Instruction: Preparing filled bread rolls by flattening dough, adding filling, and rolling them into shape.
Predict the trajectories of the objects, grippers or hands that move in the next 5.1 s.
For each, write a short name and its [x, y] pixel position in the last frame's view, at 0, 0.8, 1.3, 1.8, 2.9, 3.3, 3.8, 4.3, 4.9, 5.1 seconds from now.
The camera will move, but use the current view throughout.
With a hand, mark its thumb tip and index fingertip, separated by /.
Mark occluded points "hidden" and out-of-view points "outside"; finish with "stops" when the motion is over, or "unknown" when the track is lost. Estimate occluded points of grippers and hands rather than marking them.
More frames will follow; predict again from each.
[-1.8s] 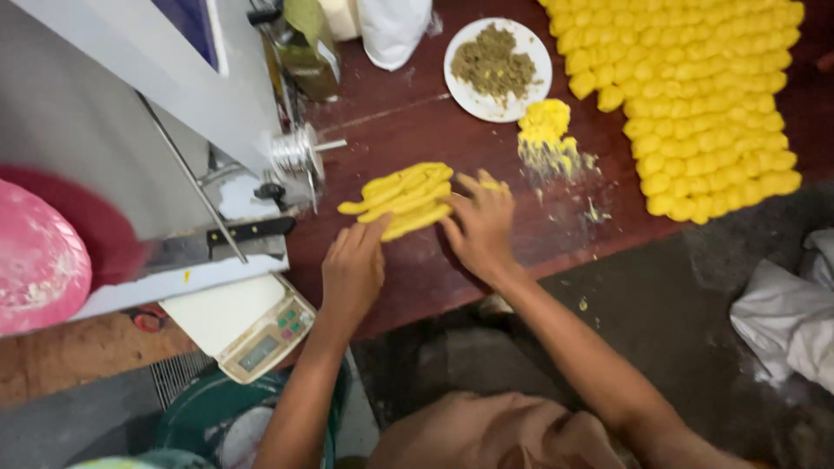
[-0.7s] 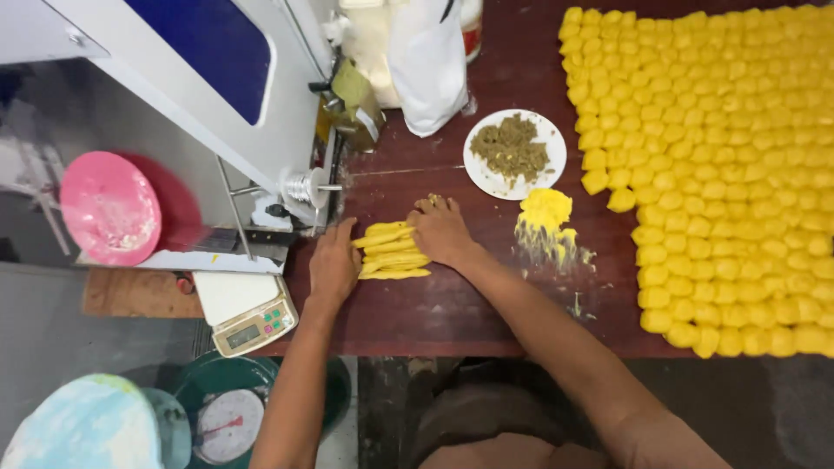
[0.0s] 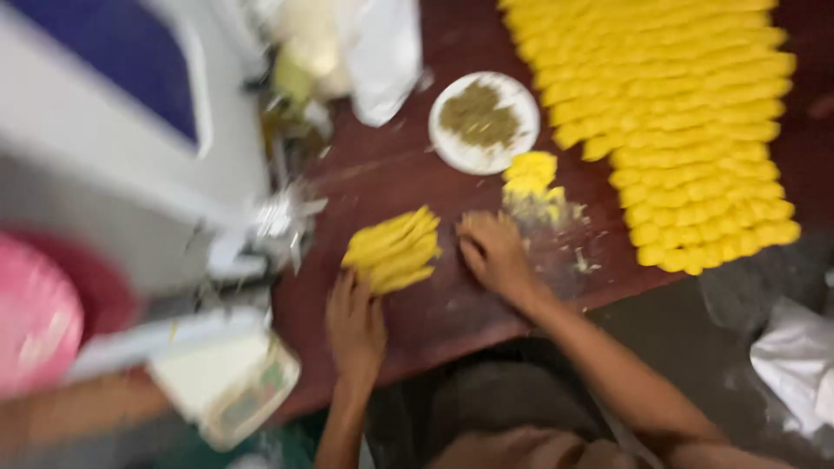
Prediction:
yellow dough piece: [596, 149] [596, 149] [565, 217] [470, 295] [524, 278] [449, 339] [475, 389] [565, 286] [548, 264] [553, 261]
left hand: [376, 297]/[369, 278] [590, 203]/[601, 177] [566, 228]/[553, 224] [476, 308]/[466, 268] [481, 255]/[503, 271] [435, 308]/[444, 339] [459, 368]/[465, 378] [568, 294]/[566, 274] [530, 282]/[535, 255] [535, 283]/[535, 263]
right hand: [461, 242]/[457, 232] [663, 262]/[662, 251] [702, 239]/[652, 233] [535, 275]/[515, 270] [515, 260]/[527, 264] [511, 257]/[526, 223] [531, 260]/[531, 214] [651, 237]/[611, 230] [534, 302]/[553, 262] [523, 318]/[538, 270]

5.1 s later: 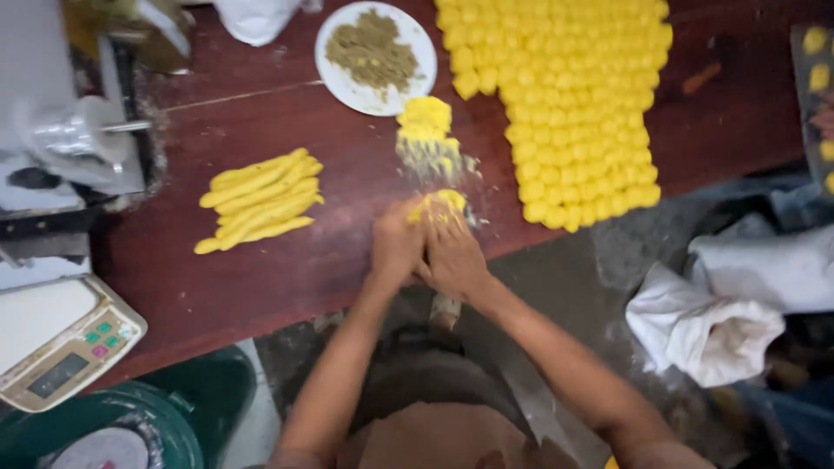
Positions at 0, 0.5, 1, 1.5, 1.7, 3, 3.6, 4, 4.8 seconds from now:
yellow dough piece: [439, 205] [438, 204] [428, 214] [434, 201] [428, 212] [403, 212] [420, 190] [423, 197] [423, 197]
left hand: [420, 228]/[422, 206] [410, 224]/[413, 209] [377, 224]/[381, 203] [383, 226]/[389, 211] [382, 221]/[394, 207] [416, 245]/[413, 218] [354, 326]/[339, 308] [260, 306]/[245, 284] [175, 321]/[157, 299]
right hand: [409, 265]/[427, 215] [391, 274]/[412, 217] [372, 289]/[392, 226] [375, 288]/[386, 234] [401, 273]/[423, 217] [389, 252]/[396, 209] [399, 234]/[426, 181] [373, 277]/[387, 225] [321, 111]/[338, 81]

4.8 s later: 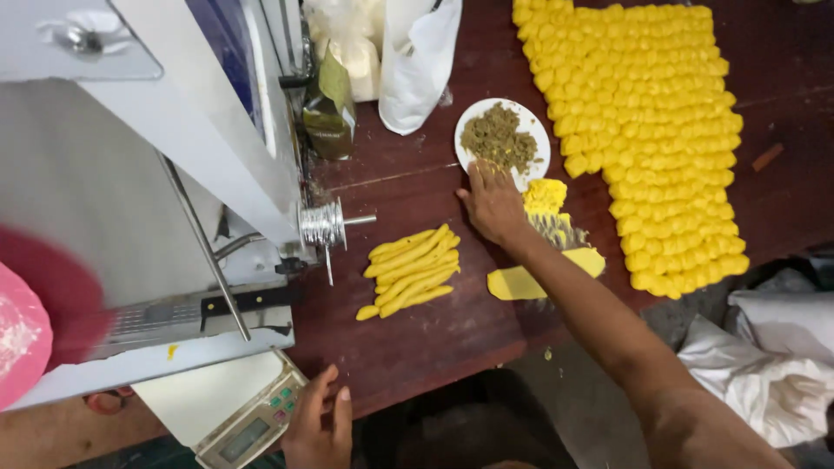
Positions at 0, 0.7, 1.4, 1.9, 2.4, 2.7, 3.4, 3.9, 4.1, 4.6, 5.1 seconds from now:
yellow dough piece: [541, 275] [541, 275] [541, 275] [533, 270] [539, 283] [540, 278] [530, 278] [558, 279] [557, 276] [570, 275] [548, 281]
left hand: [346, 400]/[330, 377] [333, 402]/[316, 379] [396, 400]/[380, 378] [539, 389]/[519, 375] [548, 341]/[543, 303] [559, 317]/[539, 281] [543, 296]/[544, 263] [539, 314]/[531, 290] [541, 311]/[528, 288] [567, 323]/[568, 305] [501, 294]/[508, 269]
right hand: [461, 196]/[476, 170] [469, 184]/[490, 183] [585, 226]/[537, 247] [545, 324]/[529, 288] [566, 331]/[559, 279] [582, 328]/[571, 284] [557, 354]/[551, 296] [566, 321]/[572, 286] [555, 337]/[557, 295] [609, 319]/[593, 275] [582, 263]/[572, 246]

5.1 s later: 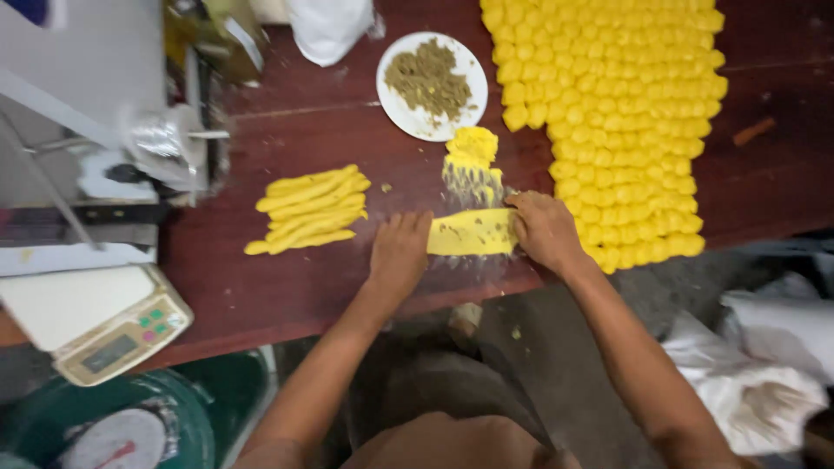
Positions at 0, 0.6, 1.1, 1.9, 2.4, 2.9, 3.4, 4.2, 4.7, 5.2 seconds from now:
yellow dough piece: [470, 232] [488, 221] [471, 234] [473, 231] [465, 249] [472, 241] [406, 207] [295, 192] stops
yellow dough piece: [515, 117] [515, 117] [515, 117] [515, 117] [515, 117] [515, 117] [515, 117] [515, 117] [484, 165] [447, 222]
left hand: [418, 240]/[427, 214] [437, 225]/[432, 227] [464, 242]/[449, 198] [465, 251]/[468, 221] [468, 240]/[455, 193] [468, 274]/[469, 240] [369, 233]/[361, 210] [503, 177]/[513, 166] [494, 113]/[484, 103] [429, 226]/[432, 201]
right hand: [516, 217]/[507, 198] [534, 214]/[547, 211] [479, 241]/[503, 177] [484, 261]/[492, 222] [476, 243]/[484, 192] [475, 258]/[473, 225] [407, 212]/[410, 193] [573, 224]/[575, 214] [607, 231]/[611, 218] [470, 230]/[469, 209]

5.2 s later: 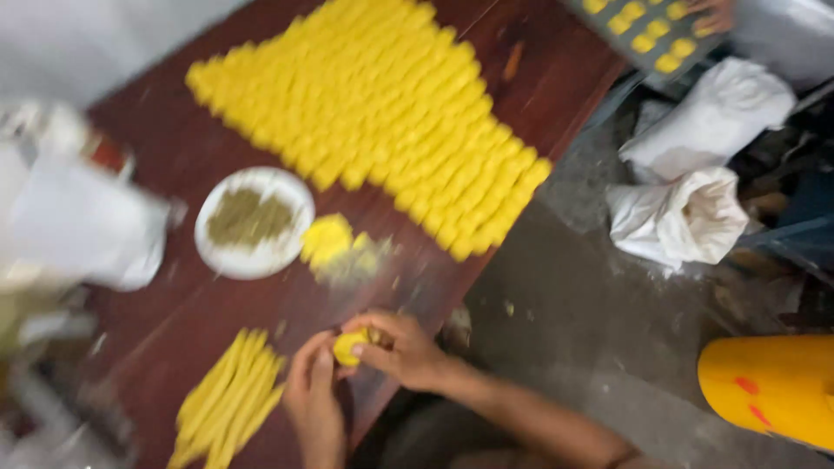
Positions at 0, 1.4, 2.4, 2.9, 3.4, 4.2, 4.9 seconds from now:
yellow dough piece: [351, 347] outside [409, 369] [373, 324] [352, 321] [370, 328] [338, 342]
left hand: [336, 367]/[324, 342] outside [382, 368]/[404, 392] [368, 332]/[360, 325] [343, 342]/[338, 331] [354, 351]/[352, 346] [313, 374]/[309, 363]
right hand: [363, 354]/[352, 334] [323, 338]/[303, 285] [409, 279]/[381, 274] [394, 360]/[370, 314] [368, 390]/[349, 328] [347, 422]/[344, 357] [333, 418]/[320, 363]

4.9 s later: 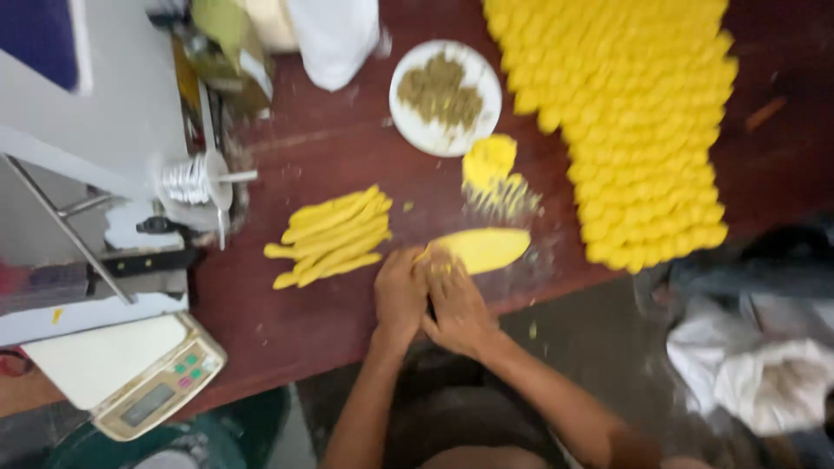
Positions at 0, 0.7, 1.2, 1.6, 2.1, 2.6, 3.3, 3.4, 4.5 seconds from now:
yellow dough piece: [476, 250] [468, 253] [411, 259] [427, 263] [446, 255] [420, 243] stops
left hand: [422, 263]/[424, 252] [434, 276]/[435, 263] [332, 291]/[320, 275] [382, 292]/[378, 280] [404, 319]/[399, 306] [296, 335]/[286, 315] [258, 328]/[251, 310] [257, 330]/[251, 311] [307, 305]/[305, 289]
right hand: [411, 309]/[428, 259] [440, 307]/[445, 256] [398, 311]/[395, 268] [403, 309]/[391, 279] [438, 241]/[432, 217] [382, 214]/[382, 199] [377, 134]/[392, 101] [378, 133]/[391, 106] [444, 236]/[433, 239]

